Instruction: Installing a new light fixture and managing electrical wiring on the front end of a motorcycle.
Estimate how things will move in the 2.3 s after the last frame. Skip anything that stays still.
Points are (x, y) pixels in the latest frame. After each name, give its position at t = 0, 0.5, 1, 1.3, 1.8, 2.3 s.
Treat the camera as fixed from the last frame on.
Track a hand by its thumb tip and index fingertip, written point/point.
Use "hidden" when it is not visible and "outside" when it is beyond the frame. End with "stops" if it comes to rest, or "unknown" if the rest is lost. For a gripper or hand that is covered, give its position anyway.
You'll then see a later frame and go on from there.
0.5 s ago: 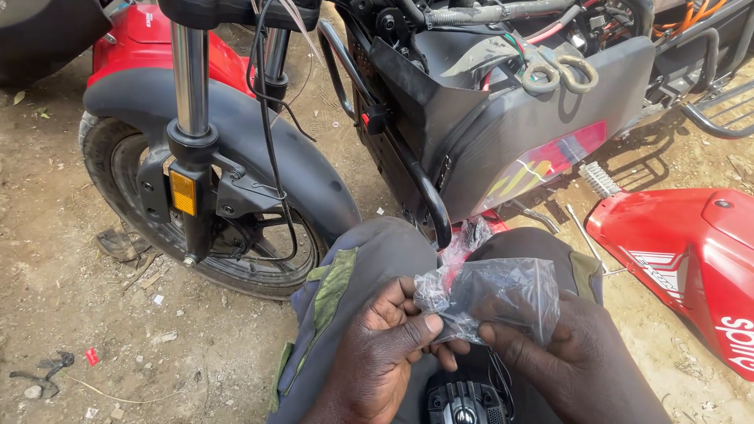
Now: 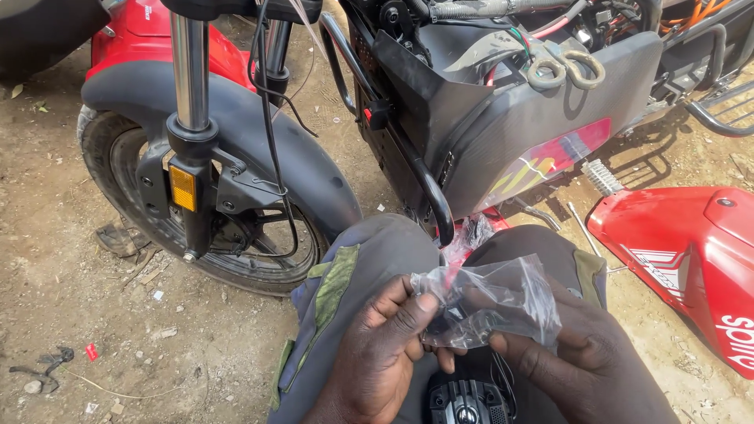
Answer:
clear plastic bag with screws: (485, 304) (463, 285) (463, 282) (469, 279) (491, 290) (500, 305)
left hand: (434, 303)/(451, 298) (409, 285)/(429, 293) (410, 288)/(431, 288) (413, 289)/(435, 286) (420, 293)/(444, 294) (416, 288)/(425, 290)
right hand: (499, 346)/(478, 294) (589, 266)/(592, 248) (575, 273)/(577, 260) (514, 349)/(554, 274) (607, 335)/(580, 301) (546, 321)/(552, 319)

